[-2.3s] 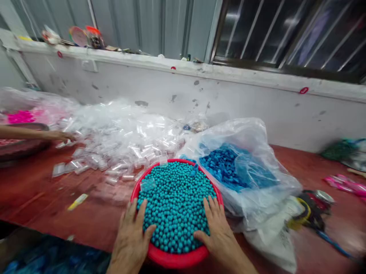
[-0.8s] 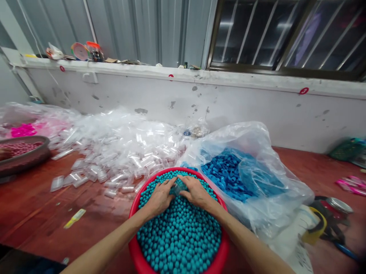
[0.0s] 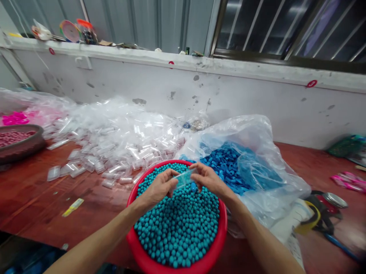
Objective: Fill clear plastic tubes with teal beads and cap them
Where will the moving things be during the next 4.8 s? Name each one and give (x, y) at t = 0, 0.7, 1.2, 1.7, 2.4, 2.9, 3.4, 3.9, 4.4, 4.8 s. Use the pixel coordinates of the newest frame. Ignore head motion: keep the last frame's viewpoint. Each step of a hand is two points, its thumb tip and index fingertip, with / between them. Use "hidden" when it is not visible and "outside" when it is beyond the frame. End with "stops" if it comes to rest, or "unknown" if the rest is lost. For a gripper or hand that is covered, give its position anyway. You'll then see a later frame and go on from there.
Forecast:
clear plastic tube: (184, 179) (182, 193) (182, 203) (180, 198) (180, 204) (180, 207) (178, 207) (181, 205) (181, 206) (181, 211)
blue plastic cap: hidden (194, 186) (191, 187) (185, 187) (183, 191) (182, 195) (182, 196) (182, 195) (182, 195) (182, 200)
left hand: (177, 179)/(178, 177) (171, 213)/(170, 213) (191, 192)/(189, 196) (185, 193)/(183, 191) (186, 199)/(185, 192) (183, 201)/(183, 186) (184, 201)/(184, 191) (185, 201)/(186, 184) (183, 204)/(183, 185) (184, 206)/(187, 193)
right hand: (194, 174)/(192, 168) (198, 183)/(196, 176) (191, 184)/(189, 179) (188, 187)/(182, 182) (189, 192)/(183, 190) (189, 198)/(182, 201) (191, 198)/(186, 186) (176, 229)/(183, 184) (177, 224)/(183, 187) (176, 230)/(181, 191)

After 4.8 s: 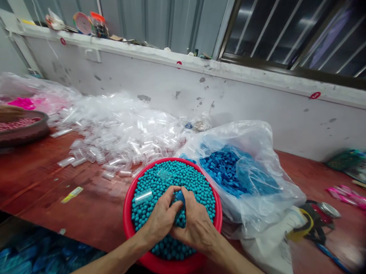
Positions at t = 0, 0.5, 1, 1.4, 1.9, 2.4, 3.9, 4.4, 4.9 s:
clear plastic tube: (179, 205) (161, 214) hidden hidden hidden hidden hidden hidden hidden
clear plastic tube: (143, 197) (143, 197) (143, 197) (159, 194) (176, 191) (171, 194) (173, 192) (174, 195) (171, 199)
blue plastic cap: (180, 196) (164, 207) hidden hidden hidden hidden hidden hidden hidden
blue plastic cap: hidden hidden hidden hidden hidden hidden (178, 182) (177, 186) (173, 190)
left hand: (182, 201)/(185, 189) (162, 211)/(168, 201) unknown
right hand: (172, 224)/(180, 188) (169, 230)/(170, 192) (150, 200)/(146, 191) (168, 197)/(166, 195) (182, 191)/(179, 187) (208, 171)/(207, 174) (185, 184)/(179, 177) (182, 187)/(177, 188) (181, 198)/(174, 196)

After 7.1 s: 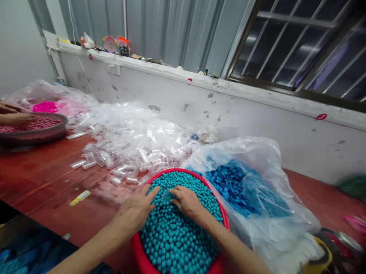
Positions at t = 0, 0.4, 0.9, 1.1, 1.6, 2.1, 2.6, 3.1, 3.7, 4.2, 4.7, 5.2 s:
clear plastic tube: (168, 196) (179, 199) (193, 202) (195, 202) (188, 199) (185, 203) (185, 206) (187, 210) (187, 215) (184, 219) stops
blue plastic cap: hidden hidden (201, 173) (205, 177) (193, 189) (188, 193) (189, 196) (194, 201) (191, 205) (187, 210) (185, 206) (187, 207)
left hand: (147, 204)/(156, 190) (177, 206)/(179, 202) (203, 200)/(197, 203) (204, 196)/(199, 201) (193, 196)/(192, 197) (189, 201)/(189, 199) (189, 205)/(190, 197) (191, 209)/(192, 201) (190, 214)/(192, 203) (190, 215)/(190, 206) (186, 208)/(187, 203) (188, 212)/(188, 197)
right hand: (172, 202)/(167, 194) (201, 173)/(198, 174) (207, 173)/(204, 173) (211, 179)/(206, 176) (201, 192)/(193, 185) (195, 203)/(188, 192) (195, 202)/(189, 194) (199, 210)/(194, 202) (197, 211)/(190, 207) (195, 214)/(187, 211) (199, 207)/(198, 197) (188, 212)/(186, 198)

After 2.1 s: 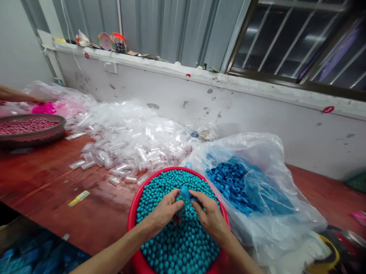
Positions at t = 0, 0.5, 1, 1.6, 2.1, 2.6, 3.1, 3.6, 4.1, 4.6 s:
clear plastic tube: (182, 203) (182, 206) (183, 210) (184, 216) (181, 220) (178, 216) (180, 217) (181, 216) (158, 220) hidden
blue plastic cap: (185, 192) (187, 196) (191, 201) (188, 205) (184, 210) (182, 205) (184, 207) (183, 206) (163, 210) hidden
left hand: (186, 200)/(187, 198) (186, 205)/(188, 197) (188, 209)/(189, 200) (187, 214)/(189, 203) (187, 215)/(188, 206) (182, 208)/(184, 203) (185, 212)/(185, 197) (188, 209)/(189, 201) (162, 213)/(163, 204) unknown
right hand: (193, 202)/(186, 192) (193, 202)/(186, 193) (196, 210)/(191, 201) (194, 211)/(187, 207) (192, 214)/(184, 211) (196, 207)/(196, 196) (185, 213)/(183, 197) (172, 233)/(182, 188) (174, 228)/(183, 187) (192, 229)/(197, 197)

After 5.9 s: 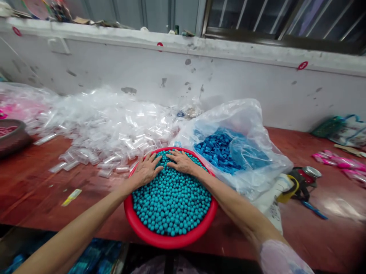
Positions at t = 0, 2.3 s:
left hand: (162, 166)/(161, 156) (149, 182)/(140, 181)
right hand: (167, 164)/(166, 154) (198, 184)/(195, 170)

